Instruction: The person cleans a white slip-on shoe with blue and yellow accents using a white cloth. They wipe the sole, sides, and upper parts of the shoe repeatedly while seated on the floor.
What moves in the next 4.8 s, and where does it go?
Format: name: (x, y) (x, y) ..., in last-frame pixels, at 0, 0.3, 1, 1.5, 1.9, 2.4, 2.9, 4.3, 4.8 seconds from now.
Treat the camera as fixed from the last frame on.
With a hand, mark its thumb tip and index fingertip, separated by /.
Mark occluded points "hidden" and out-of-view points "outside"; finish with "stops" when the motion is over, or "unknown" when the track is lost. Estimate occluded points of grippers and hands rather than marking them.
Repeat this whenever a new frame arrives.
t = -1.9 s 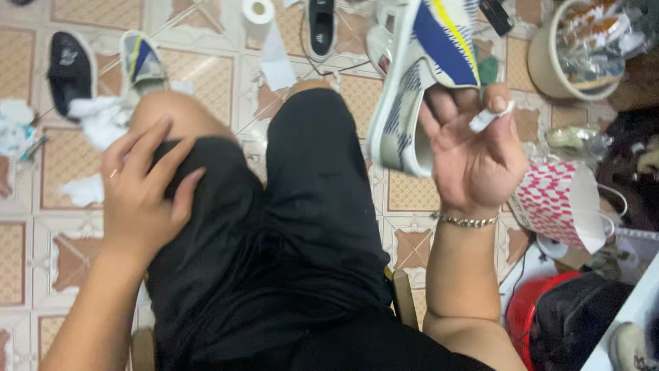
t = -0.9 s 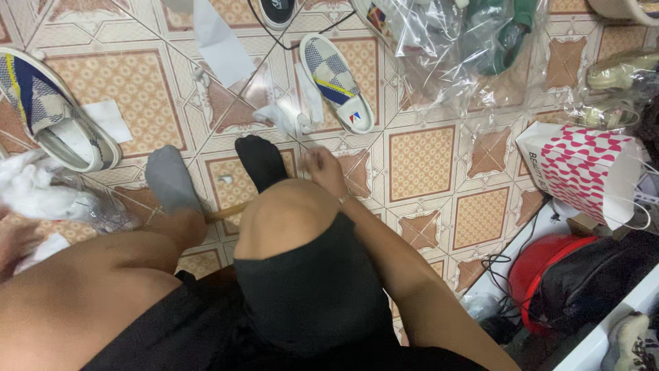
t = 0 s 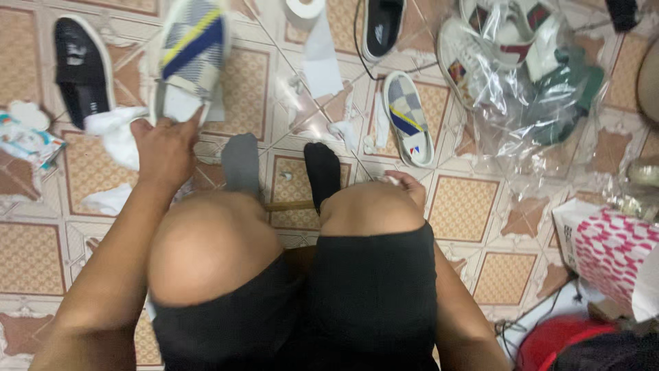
white checkered slip-on shoe with blue and yellow stripes: (191, 60) (188, 92) (312, 334) outside (300, 339) (303, 347) (276, 356) (116, 138) (2, 220)
small wadded white wipe: (393, 180) (433, 173) (488, 294) (421, 296) (437, 313) (427, 315) hidden hidden hidden
white cleaning cloth: (215, 103) (215, 103) (215, 103) (215, 103) (215, 103) (215, 103) (215, 103) (215, 103) (246, 98)
left hand: (186, 141)/(200, 109) (150, 203)/(178, 171) outside outside outside/(352, 354) outside/(359, 360) outside (70, 175)/(83, 160) outside
right hand: (382, 181)/(385, 173) (428, 174)/(434, 166) (482, 295)/(496, 282) (410, 300)/(416, 278) (443, 324)/(444, 300) (439, 326)/(438, 303) (504, 285)/(506, 275) (249, 122)/(252, 109) (208, 118)/(212, 103)

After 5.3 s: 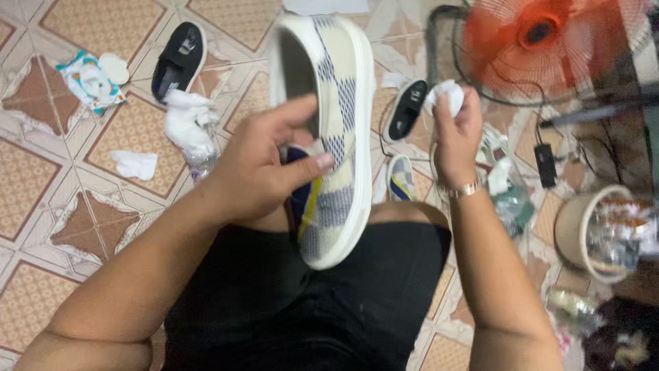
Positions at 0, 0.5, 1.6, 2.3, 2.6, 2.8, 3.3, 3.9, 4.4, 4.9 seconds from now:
white checkered slip-on shoe with blue and yellow stripes: (324, 139) (345, 259) (344, 282) (295, 254) (300, 252) (301, 249) (302, 254) (304, 247) stops
white cleaning cloth: (445, 98) (403, 280) (381, 366) outside (366, 332) (338, 334) (353, 313) (332, 333) (361, 308) (351, 324)
left hand: (330, 151)/(343, 122) (353, 223)/(363, 231) (341, 299)/(372, 261) (324, 302)/(326, 266) (328, 280)/(336, 258) (326, 283)/(336, 264) (325, 289)/(338, 271) (325, 287)/(336, 264) (334, 281)/(338, 263) (336, 286)/(337, 274)
right hand: (445, 98)/(445, 99) (387, 242)/(395, 233) (362, 284)/(361, 282) (444, 276)/(445, 280) (351, 263)/(356, 256) (329, 269)/(329, 266) (343, 253)/(340, 251) (333, 272)/(328, 269) (354, 254)/(350, 248) (351, 264)/(343, 261)

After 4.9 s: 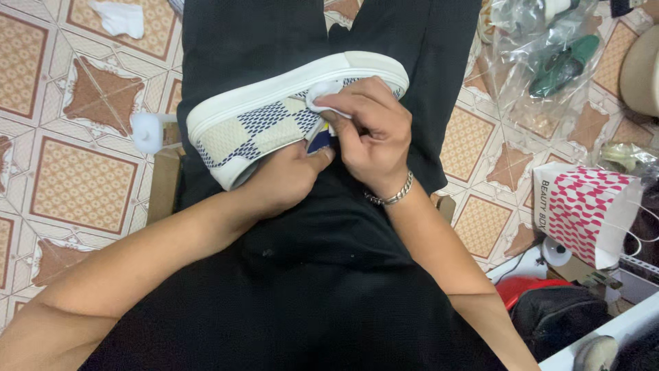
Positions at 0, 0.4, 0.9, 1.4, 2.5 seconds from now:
white checkered slip-on shoe with blue and yellow stripes: (291, 108) (287, 118) (290, 123) (287, 131) (381, 77)
white cleaning cloth: (323, 98) (352, 91) (353, 97) (346, 107) (445, 73)
left hand: (332, 151)/(335, 145) (330, 154)/(328, 142) (327, 165)/(326, 163) (322, 175)/(328, 164) (318, 157)/(320, 138)
right hand: (343, 106)/(331, 98) (344, 101)/(337, 93) (344, 102)/(338, 95) (338, 109)/(332, 105) (444, 86)/(439, 87)

